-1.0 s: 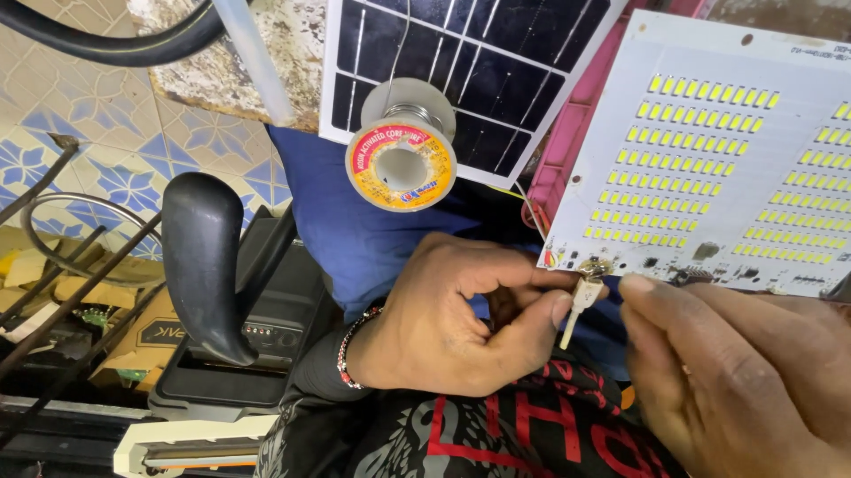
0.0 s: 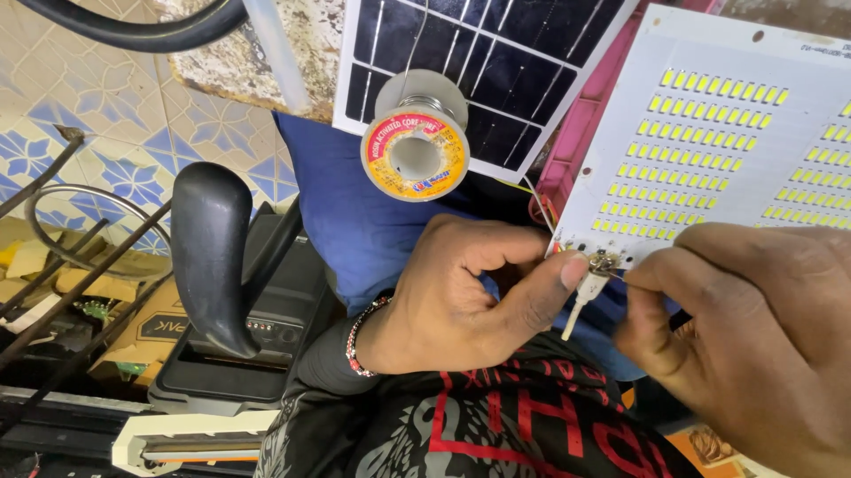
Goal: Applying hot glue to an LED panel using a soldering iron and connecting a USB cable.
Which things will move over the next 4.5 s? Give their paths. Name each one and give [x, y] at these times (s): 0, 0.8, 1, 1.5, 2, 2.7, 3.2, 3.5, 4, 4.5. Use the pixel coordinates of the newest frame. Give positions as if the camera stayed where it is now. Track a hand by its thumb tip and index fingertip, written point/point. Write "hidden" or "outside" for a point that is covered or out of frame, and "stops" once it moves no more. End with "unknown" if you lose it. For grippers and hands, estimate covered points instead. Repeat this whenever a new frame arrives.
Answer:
short white USB cable with plug: [584, 296] [584, 296] [590, 292] [594, 289] [590, 290] [593, 290] [593, 291] [601, 289] [594, 293] [592, 296]
left hand: [583, 260]/[507, 307] [619, 256]/[530, 297] [606, 234]/[524, 282] [614, 229]/[534, 273] [613, 233]/[544, 281] [620, 250]/[558, 272] [622, 257]/[547, 289] [621, 250]/[544, 281] [624, 251]/[544, 284] [621, 245]/[539, 285]
right hand: [642, 271]/[648, 264] [601, 352]/[593, 312] [597, 333]/[570, 294] [599, 299]/[579, 340] [598, 297]/[581, 336] [601, 299]/[586, 338] [600, 304]/[587, 342] [610, 293]/[599, 347] [602, 301]/[571, 320] [595, 312]/[559, 325]

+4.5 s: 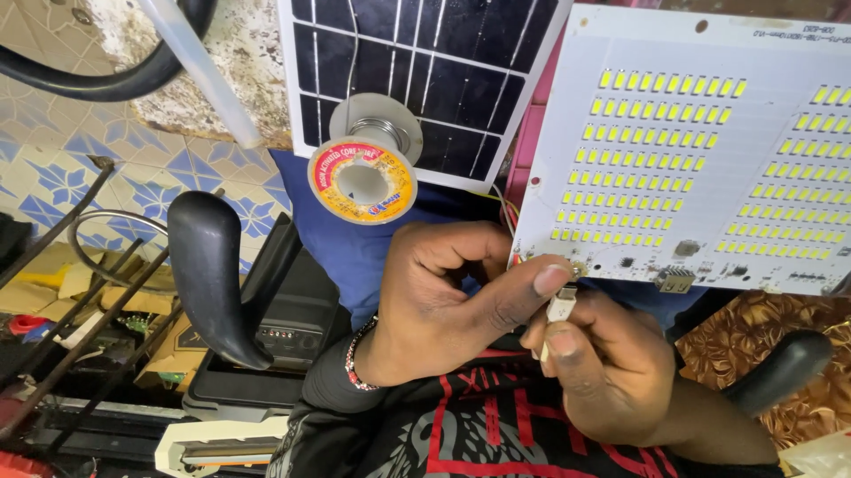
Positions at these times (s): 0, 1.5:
right hand: [559, 331]/[532, 341] [566, 315]/[557, 321]

